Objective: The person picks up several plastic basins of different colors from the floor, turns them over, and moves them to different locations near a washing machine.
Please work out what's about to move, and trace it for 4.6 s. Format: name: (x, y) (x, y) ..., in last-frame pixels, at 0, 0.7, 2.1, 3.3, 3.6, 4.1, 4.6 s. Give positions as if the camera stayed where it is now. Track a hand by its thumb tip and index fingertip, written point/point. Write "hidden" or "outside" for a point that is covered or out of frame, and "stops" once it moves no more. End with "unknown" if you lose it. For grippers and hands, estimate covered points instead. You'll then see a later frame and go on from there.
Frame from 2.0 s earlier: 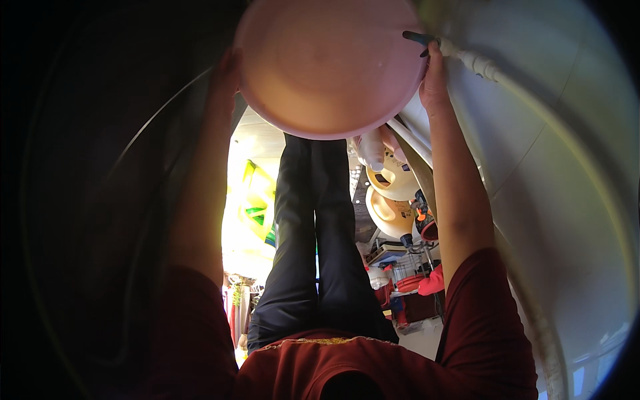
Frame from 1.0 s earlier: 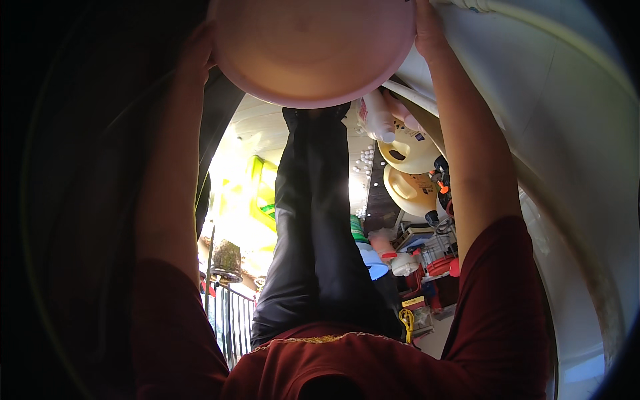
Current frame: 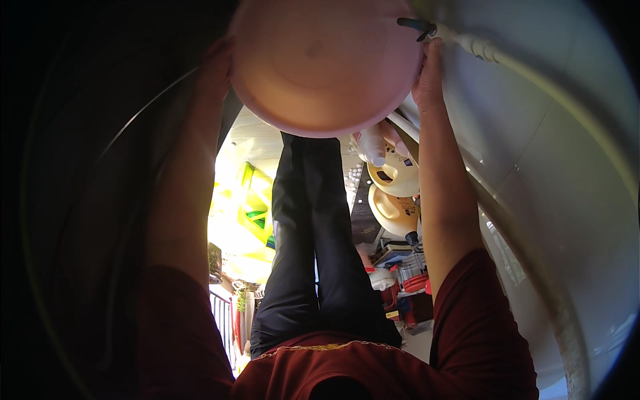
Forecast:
left hand: (231, 43)/(233, 38) (236, 27)/(242, 23) (233, 34)/(239, 31) (233, 39)/(237, 37) stops
right hand: (439, 41)/(415, 36) (424, 49)/(423, 40) (420, 42)/(417, 35) stops

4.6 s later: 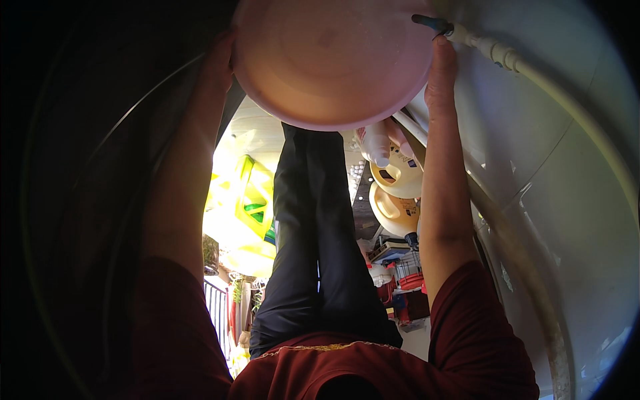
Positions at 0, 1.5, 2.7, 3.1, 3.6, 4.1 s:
pink plastic basin: (331, 43) (332, 44) (329, 60) (332, 58) (332, 42) (333, 41)
left hand: (234, 31)/(240, 32) (234, 37)/(239, 38) (241, 24)/(262, 22) (240, 26)/(254, 27) (237, 30)/(244, 29) (238, 34)/(244, 33)
right hand: (439, 39)/(428, 41) (439, 38)/(436, 58) (443, 41)/(432, 40) (444, 41)/(436, 37) (440, 40)/(432, 54) (440, 41)/(433, 54)

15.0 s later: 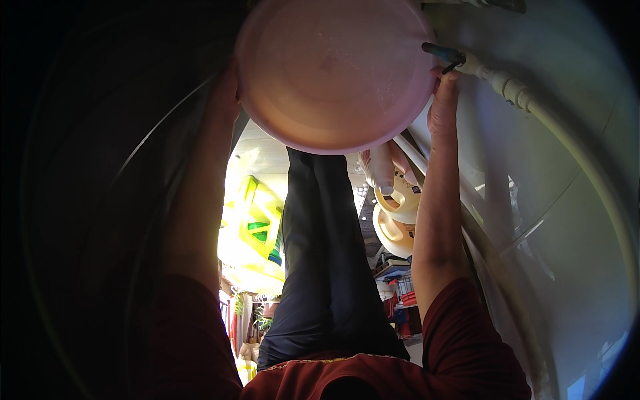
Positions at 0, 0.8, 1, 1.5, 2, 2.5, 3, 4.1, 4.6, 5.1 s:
pink plastic basin: (335, 69) (328, 63) (329, 64) (326, 80) (316, 131) (302, 205) (307, 273) (262, 316) (266, 321) (261, 325)
left hand: (232, 59)/(243, 65) (228, 59)/(240, 62) (228, 59)/(240, 62) (226, 77)/(241, 75) (218, 159)/(228, 150) (225, 236)/(236, 231) (257, 288)/(265, 277) (275, 325)/(273, 319) (289, 328)/(285, 323) (294, 328)/(291, 325)
right hand: (456, 76)/(433, 71) (458, 54)/(430, 56) (455, 52)/(429, 55) (447, 66)/(425, 74) (434, 93)/(416, 98) (418, 150)/(403, 156) (406, 232)/(391, 227) (219, 306)/(228, 300) (214, 308)/(225, 312) (198, 318)/(210, 316)

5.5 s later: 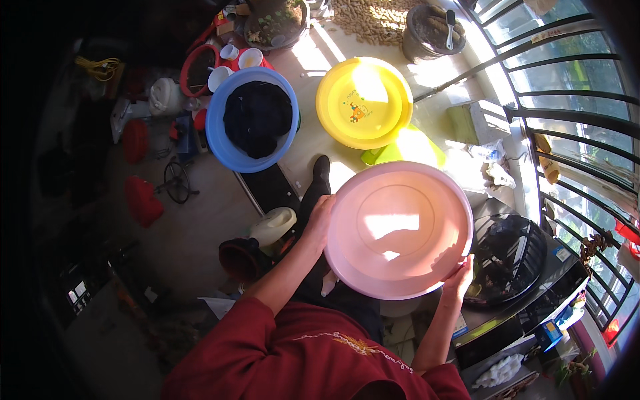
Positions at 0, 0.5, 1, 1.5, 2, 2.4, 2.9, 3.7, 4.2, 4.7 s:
pink plastic basin: (398, 230) (368, 219) (302, 177) (235, 179) (214, 185) (180, 197) (207, 190) (243, 160) (233, 161) (228, 162)
left hand: (333, 195)/(339, 200) (301, 191)/(308, 196) (233, 185)/(240, 186) (193, 214)/(200, 207) (198, 227)/(202, 219) (177, 240)/(180, 233) (204, 228)/(211, 224) (229, 193)/(240, 190) (221, 191)/(229, 190) (233, 196)/(241, 198)
right hand: (474, 255)/(458, 252) (454, 240)/(437, 237) (407, 164)/(393, 166) (304, 117)/(302, 134) (240, 110)/(241, 128) (188, 138)/(191, 149) (198, 149)/(208, 153) (241, 123)/(249, 119) (230, 126)/(244, 124) (203, 156)/(207, 153)

